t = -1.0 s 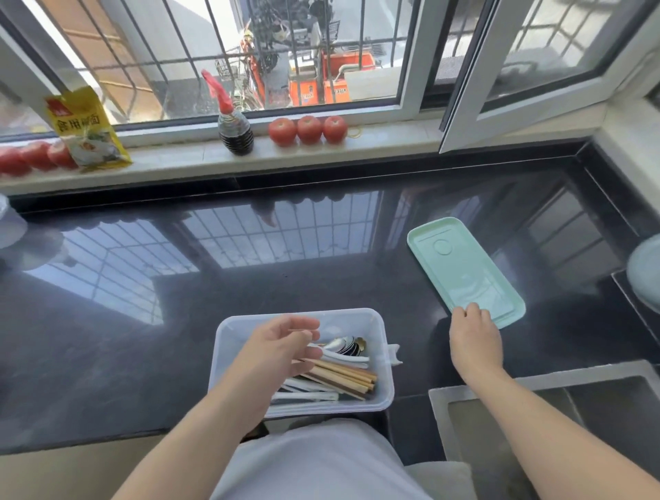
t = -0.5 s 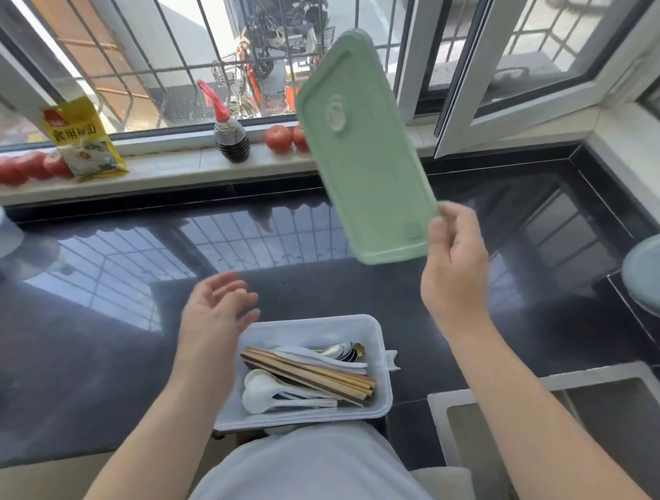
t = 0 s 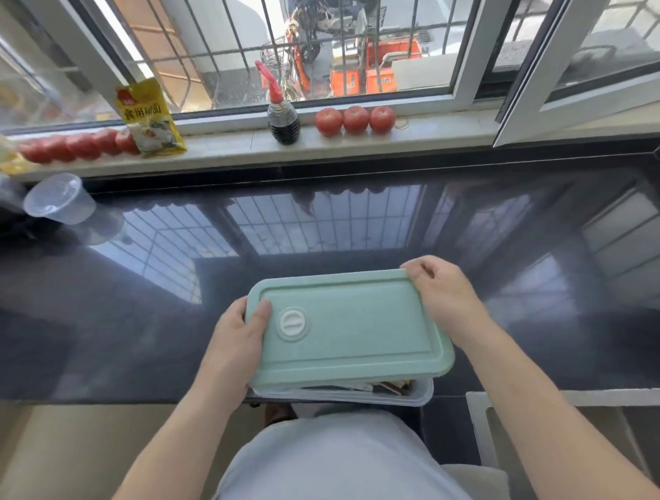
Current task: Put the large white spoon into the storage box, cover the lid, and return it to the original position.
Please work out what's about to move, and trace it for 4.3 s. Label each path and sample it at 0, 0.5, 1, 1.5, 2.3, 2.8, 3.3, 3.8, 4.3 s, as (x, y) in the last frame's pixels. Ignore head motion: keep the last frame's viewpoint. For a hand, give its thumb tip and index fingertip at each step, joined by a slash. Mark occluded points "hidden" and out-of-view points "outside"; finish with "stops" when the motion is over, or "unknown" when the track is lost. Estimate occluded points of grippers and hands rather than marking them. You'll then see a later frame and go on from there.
mint green plastic lid: (349, 328) (346, 350) (341, 351) (342, 352) (356, 313) (357, 313) (525, 215) outside outside
translucent plastic storage box: (342, 379) hidden hidden hidden hidden hidden (527, 214) (651, 173) outside
left hand: (263, 297)/(274, 299) (266, 316)/(269, 304) (262, 324)/(278, 324) (263, 324)/(267, 336) (338, 302)/(322, 264) (337, 360)/(343, 307) (442, 243)/(469, 197) (493, 174)/(519, 137) (513, 161)/(538, 124)
right hand: (409, 261)/(399, 273) (411, 309)/(412, 294) (395, 320)/(413, 291) (417, 325)/(428, 304) (384, 302)/(407, 266) (383, 365)/(383, 303) (512, 269)/(551, 229) (653, 202)/outside outside

